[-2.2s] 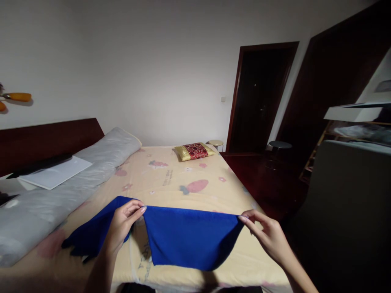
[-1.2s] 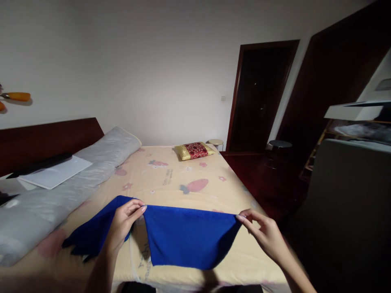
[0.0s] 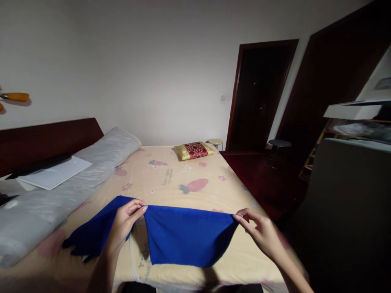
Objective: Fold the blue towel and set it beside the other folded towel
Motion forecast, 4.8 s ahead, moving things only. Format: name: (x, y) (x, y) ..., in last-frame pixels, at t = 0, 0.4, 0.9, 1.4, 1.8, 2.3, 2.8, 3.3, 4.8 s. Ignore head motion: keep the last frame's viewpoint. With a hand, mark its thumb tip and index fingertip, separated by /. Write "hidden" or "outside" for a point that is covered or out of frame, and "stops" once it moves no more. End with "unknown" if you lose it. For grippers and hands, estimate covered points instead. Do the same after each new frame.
blue towel: (189, 234) (188, 237) (190, 244) (196, 231) (195, 214) (196, 232) stops
left hand: (147, 207)/(144, 206) (147, 207)/(144, 207) (140, 210)/(138, 211) (154, 205)/(150, 205) (164, 227)/(163, 226) (167, 269)/(166, 263) (166, 257)/(168, 257) (184, 267)/(189, 249) unknown
right hand: (235, 216)/(236, 222) (235, 215)/(236, 221) (243, 216)/(243, 220) (238, 210)/(238, 213) (227, 223)/(230, 228) (235, 267)/(233, 267) (236, 262)/(229, 261) (218, 262)/(207, 247) (205, 268)/(198, 265)

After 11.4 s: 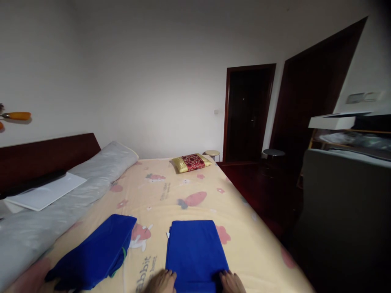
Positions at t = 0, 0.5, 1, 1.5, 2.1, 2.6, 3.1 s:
left hand: (172, 291)/(176, 275) (172, 290)/(175, 274) (172, 290)/(176, 274) (173, 290)/(176, 275) (172, 290)/(176, 274) (173, 291)/(176, 275) (172, 284)/(175, 266)
right hand: (227, 290)/(218, 276) (223, 289)/(217, 278) (225, 289)/(218, 278) (226, 289)/(218, 276) (225, 290)/(217, 276) (225, 291)/(217, 275) (228, 281)/(217, 265)

